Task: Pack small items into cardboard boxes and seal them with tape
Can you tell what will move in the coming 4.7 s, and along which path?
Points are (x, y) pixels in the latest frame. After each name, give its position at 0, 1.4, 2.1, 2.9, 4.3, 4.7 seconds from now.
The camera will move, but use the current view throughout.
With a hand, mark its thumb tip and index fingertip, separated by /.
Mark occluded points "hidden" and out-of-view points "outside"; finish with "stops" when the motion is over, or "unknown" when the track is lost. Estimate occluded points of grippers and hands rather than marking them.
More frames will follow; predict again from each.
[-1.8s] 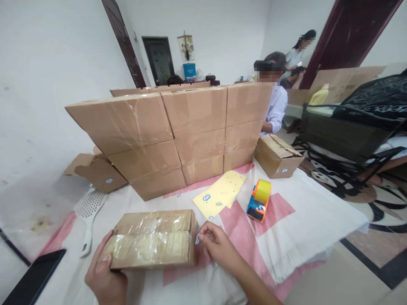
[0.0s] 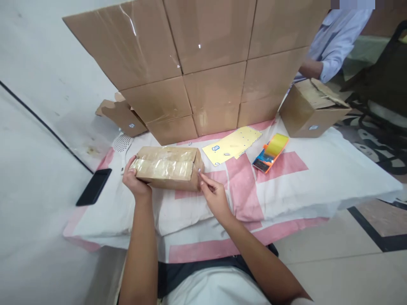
cardboard box with yellowish tape: (168, 167) (171, 170) (171, 169) (171, 169) outside (362, 164)
left hand: (134, 170)/(135, 156) (135, 169)/(138, 156) (137, 168)/(139, 156) (138, 169)/(139, 156) (147, 175)/(165, 169) (154, 175)/(168, 171)
right hand: (201, 180)/(198, 171) (202, 187)/(198, 171) (201, 185)/(195, 169) (195, 190)/(195, 170) (404, 221)/outside (339, 184)/outside

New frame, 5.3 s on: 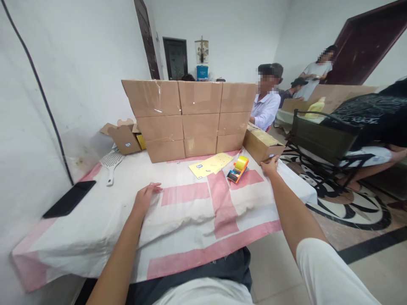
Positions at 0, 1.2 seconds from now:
right hand: (259, 163)/(278, 156) (268, 164)/(272, 163)

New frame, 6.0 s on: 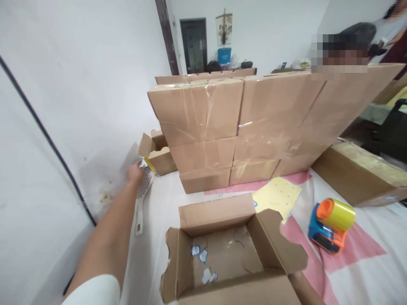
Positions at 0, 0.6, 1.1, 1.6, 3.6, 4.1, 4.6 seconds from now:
plain brown cardboard box: hidden hidden (228, 250) (224, 247) outside outside outside
green and white drink carton: (144, 164) (146, 165) (101, 185) hidden hidden outside outside
left hand: (147, 166)/(145, 165) (150, 169)/(144, 166) (83, 190)/(98, 184) unknown

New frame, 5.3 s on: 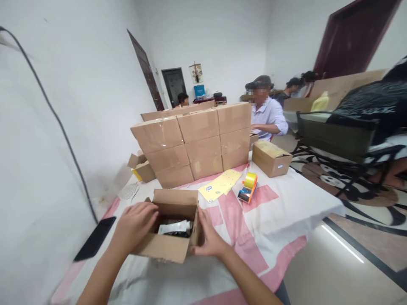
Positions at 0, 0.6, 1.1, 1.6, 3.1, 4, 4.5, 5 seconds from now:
plain brown cardboard box: (170, 227) (171, 219) (169, 221) (173, 212) stops
orange and blue tape dispenser: (248, 188) (248, 188) (248, 188) (243, 188) (227, 201) (227, 205) (227, 201) (230, 221)
strip of clear tape: hidden hidden hidden hidden hidden (224, 226) (221, 227) (223, 243)
left hand: (157, 213)/(158, 208) (149, 220)/(138, 207) (176, 229)/(174, 211) (181, 215)/(174, 205) (230, 206)/(231, 216) (227, 225)/(226, 235) (221, 229)/(223, 237) (223, 235)/(223, 243)
right hand: (189, 255)/(197, 205) (192, 221)/(191, 199) (197, 208)/(193, 197) (242, 177)/(243, 179) (234, 186)/(230, 197) (223, 192)/(222, 193) (224, 193)/(222, 194) (232, 195)/(230, 204)

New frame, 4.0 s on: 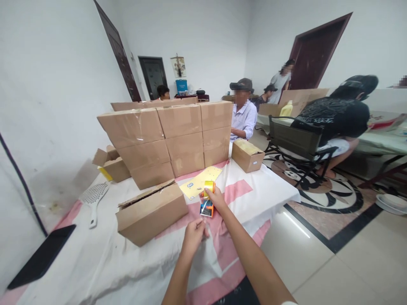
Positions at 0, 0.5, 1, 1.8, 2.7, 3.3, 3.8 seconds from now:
orange and blue tape dispenser: (208, 200) (209, 196) (212, 213) (218, 195) stops
strip of clear tape: (205, 220) (202, 222) (204, 236) (171, 245) (194, 205) (148, 198) (145, 200)
left hand: (208, 219)/(207, 229) (203, 224)/(204, 231) (204, 229)/(205, 237) (174, 249)/(176, 236) (161, 243)/(155, 231) (149, 221)/(139, 204) (150, 222)/(149, 205)
right hand: (204, 188)/(203, 189) (206, 188)/(204, 190) (214, 190)/(211, 199) (220, 191)/(225, 191) (192, 212)/(194, 219) (145, 193)/(147, 198) (151, 192)/(153, 197)

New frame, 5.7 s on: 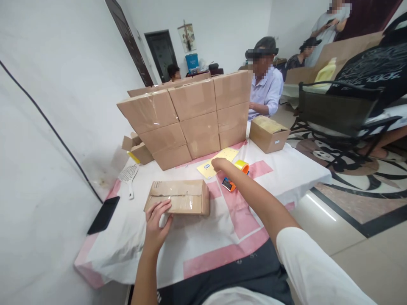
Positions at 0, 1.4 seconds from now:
plain brown cardboard box: (178, 197) (193, 183)
left hand: (169, 214)/(171, 205) (209, 179)/(210, 182)
right hand: (211, 168)/(211, 165) (217, 180)/(215, 184)

